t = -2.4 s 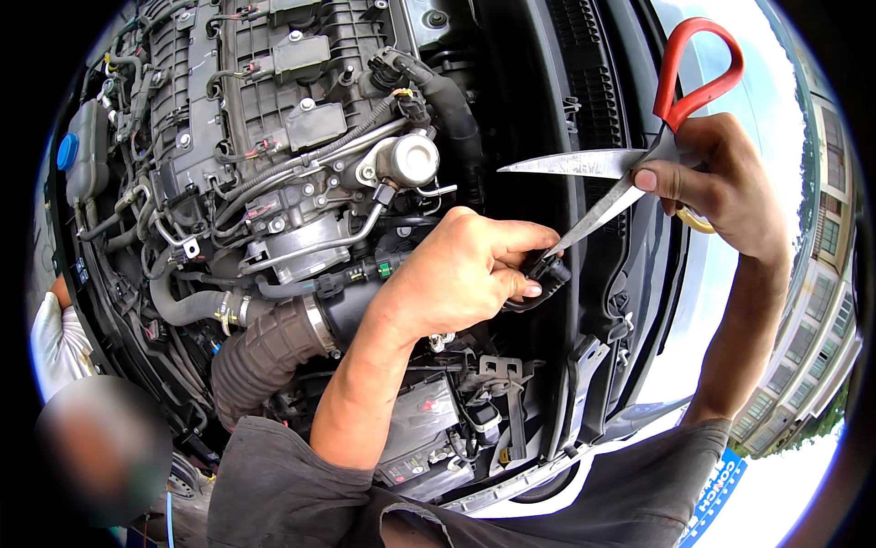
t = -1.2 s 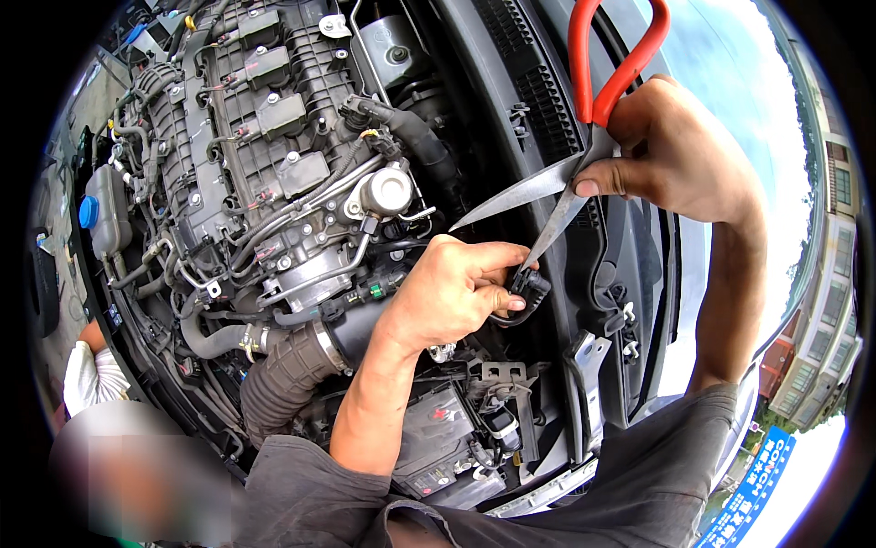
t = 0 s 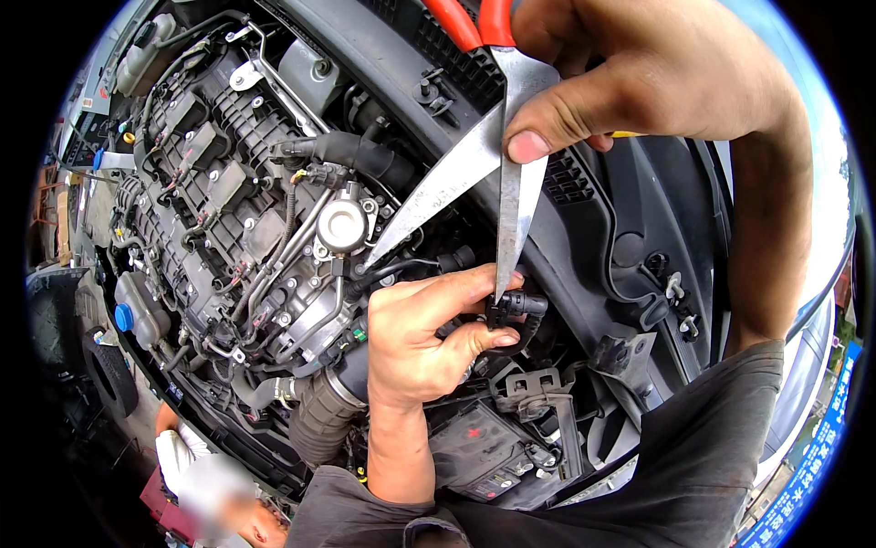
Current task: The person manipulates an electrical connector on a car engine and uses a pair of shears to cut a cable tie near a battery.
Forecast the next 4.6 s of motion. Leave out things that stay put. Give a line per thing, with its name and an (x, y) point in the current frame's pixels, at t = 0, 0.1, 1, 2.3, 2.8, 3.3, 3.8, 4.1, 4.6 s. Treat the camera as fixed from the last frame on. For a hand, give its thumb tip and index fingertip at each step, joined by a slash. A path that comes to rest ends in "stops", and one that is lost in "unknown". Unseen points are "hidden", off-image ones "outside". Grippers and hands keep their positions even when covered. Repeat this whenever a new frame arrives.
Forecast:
shears with red and yellow handles: (517, 103) (517, 100) (748, 227) (694, 232) stops
black connector on a black hose: (512, 306) (510, 306) (480, 252) (528, 293) (617, 355) (623, 421) (621, 423) (608, 405) (584, 474)
left hand: (518, 331)/(504, 276) (519, 330)/(503, 274) (485, 292)/(477, 219) (491, 342)/(492, 318) (563, 393)/(562, 371) (550, 428)/(568, 397) (544, 429)/(564, 401) (544, 420)/(561, 392) (591, 486)/(552, 454)
right hand: (523, 161)/(633, 99) (510, 147)/(612, 92) (750, 269)/(740, 251) (539, 314)/(509, 276) (614, 381)/(620, 348) (624, 415)/(670, 368) (620, 423)/(647, 368) (605, 421)/(625, 394) (601, 464)/(608, 467)

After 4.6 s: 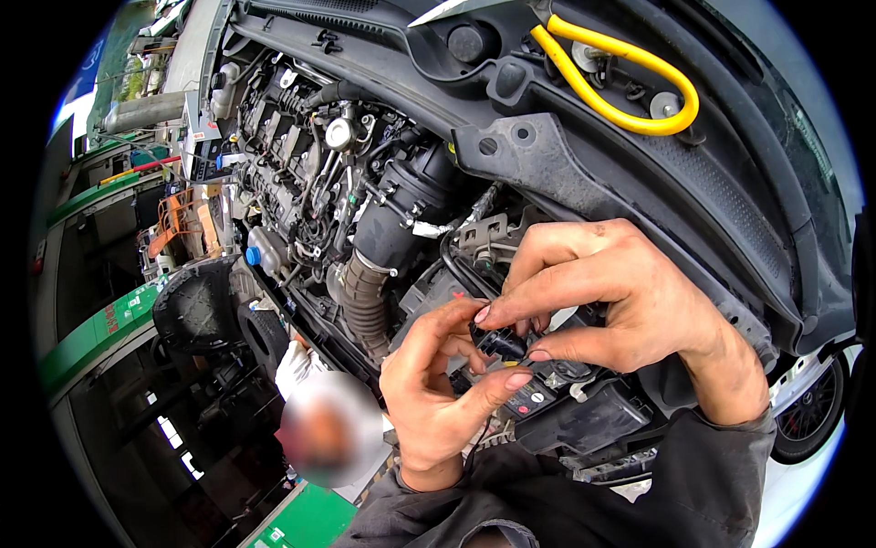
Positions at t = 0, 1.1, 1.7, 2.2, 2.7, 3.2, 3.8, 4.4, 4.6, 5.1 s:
black connector on a black hose: (501, 340) (492, 280) (489, 332) (490, 322) (478, 320) (440, 355) (435, 358) (504, 376) (508, 377) (516, 381)
left hand: (531, 376)/(471, 301) (521, 305)/(469, 271) (518, 345)/(467, 299) (519, 328)/(480, 296) (511, 335)/(474, 296) (451, 387)/(444, 323) (452, 393)/(441, 335) (511, 386)/(494, 352) (533, 383)/(501, 350) (537, 382)/(507, 347)
right hand: (544, 339)/(495, 315) (511, 356)/(540, 349) (518, 353)/(471, 303) (524, 342)/(478, 296) (518, 337)/(473, 294) (524, 348)/(495, 314) (519, 342)/(504, 311) (548, 351)/(535, 333) (551, 356)/(544, 336) (547, 352)/(543, 330)

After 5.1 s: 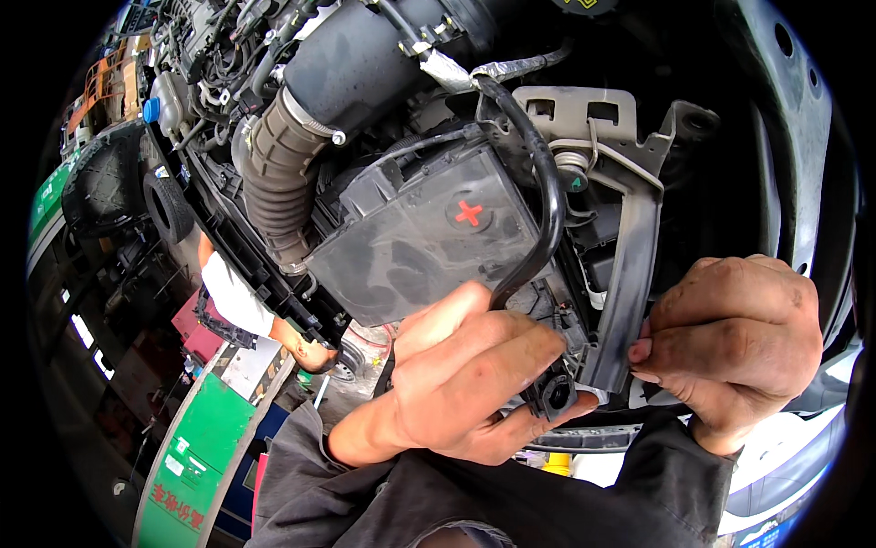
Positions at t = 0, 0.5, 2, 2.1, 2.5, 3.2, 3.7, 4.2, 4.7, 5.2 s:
black connector on a black hose: (552, 392) (552, 366) (486, 297) (458, 308) (476, 340) (457, 328) (407, 338) (419, 293) (422, 298) (418, 313)
left hand: (571, 389)/(558, 340) (548, 370)/(543, 311) (498, 323)/(491, 282) (475, 328)/(462, 293) (494, 353)/(485, 304) (487, 343)/(470, 289) (375, 409)/(404, 225) (337, 334)/(390, 206) (372, 331)/(401, 232) (371, 332)/(408, 246)
right hand: (627, 369)/(639, 339) (658, 365)/(680, 332) unknown

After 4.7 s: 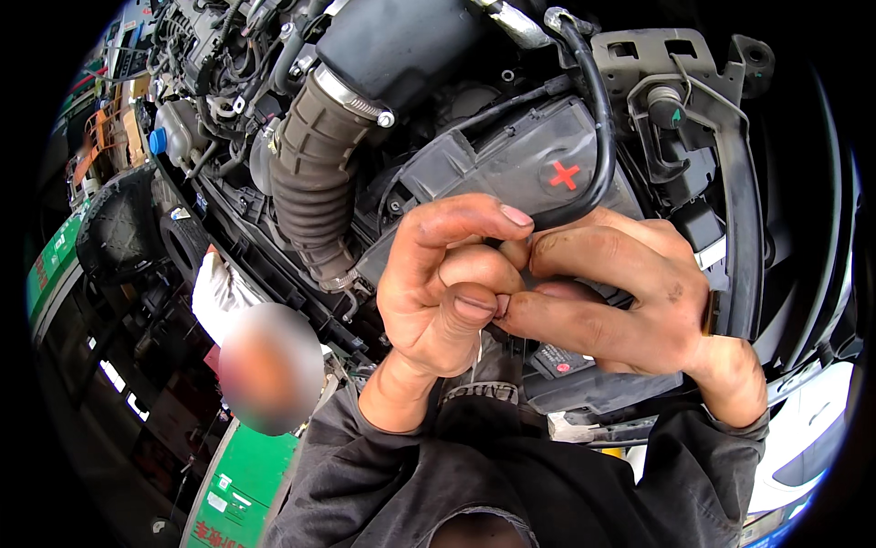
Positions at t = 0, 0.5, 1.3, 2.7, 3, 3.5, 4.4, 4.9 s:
black connector on a black hose: (527, 281) (523, 301) (520, 333) (487, 246) (462, 338) (460, 268) (475, 242) (463, 249)
left hand: (477, 329)/(489, 207) (479, 329)/(501, 221) (476, 347)/(522, 232) (353, 321)/(423, 231) (431, 378)/(401, 281) (488, 369)/(397, 254) (455, 386)/(431, 256) (435, 383)/(416, 262)
right hand: (529, 297)/(506, 304) (533, 314)/(506, 325) (532, 329)/(557, 286) (516, 336)/(500, 290) (516, 331)/(517, 297) (528, 332)/(532, 293) (521, 330)/(514, 300) (519, 320)/(501, 289)

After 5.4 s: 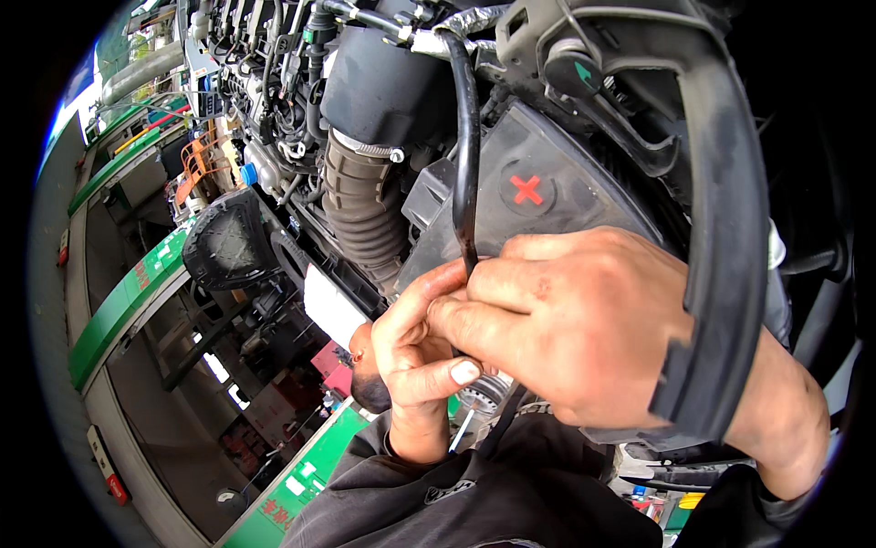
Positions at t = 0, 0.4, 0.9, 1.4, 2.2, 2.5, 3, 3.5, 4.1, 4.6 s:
shears with red and yellow handles: hidden hidden hidden hidden hidden hidden hidden (629, 545) (580, 434) (605, 443)
black connector on a black hose: (471, 269) (499, 298) (519, 246) (515, 229) (507, 203) (470, 235) (501, 247) (434, 292) (433, 309) (438, 328)
left hand: (465, 375)/(462, 258) (531, 321)/(499, 243) (536, 279)/(523, 215) (539, 191)/(541, 155) (514, 224)/(529, 214) (483, 252)/(492, 251) (441, 210)/(516, 243) (372, 232)/(447, 315) (383, 245)/(446, 325) (333, 278)/(456, 339)
right hand: (507, 346)/(466, 316) (536, 293)/(496, 277) (602, 465)/(592, 446) (520, 496)/(524, 490) unknown

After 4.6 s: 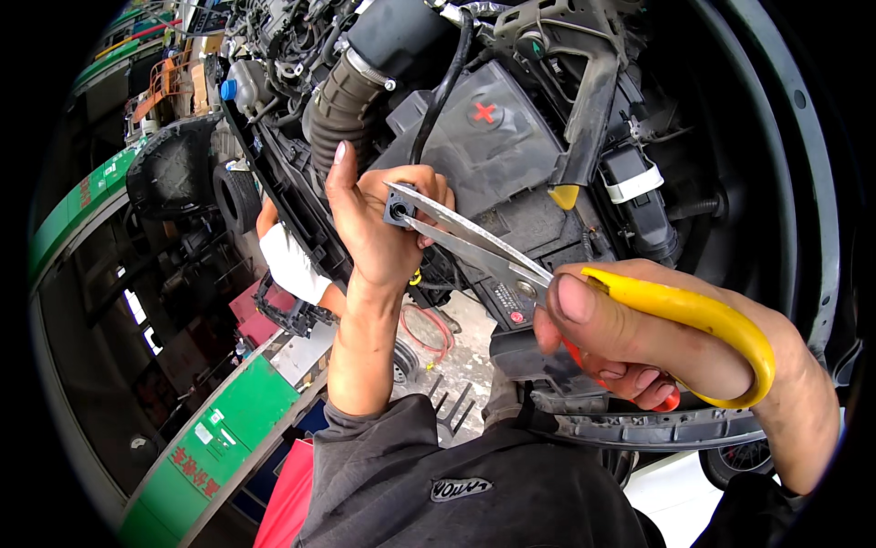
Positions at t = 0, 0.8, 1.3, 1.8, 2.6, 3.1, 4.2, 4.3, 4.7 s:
shears with red and yellow handles: (528, 289) (536, 251) (542, 256) (543, 270) (546, 283) (547, 285) (550, 264) stops
black connector on a black hose: (400, 205) (402, 226) stops
left hand: (329, 149)/(411, 220) (473, 252)/(415, 237) (470, 241)/(411, 239) (463, 218)/(416, 239) (454, 224)/(415, 237) stops
right hand: (537, 283)/(564, 358) (584, 380)/(576, 328) (598, 390)/(571, 315) (555, 391)/(552, 297) (554, 397)/(583, 346) (571, 420)/(596, 336) (581, 354)/(567, 311) (566, 341)/(559, 283) (585, 365)/(563, 318)

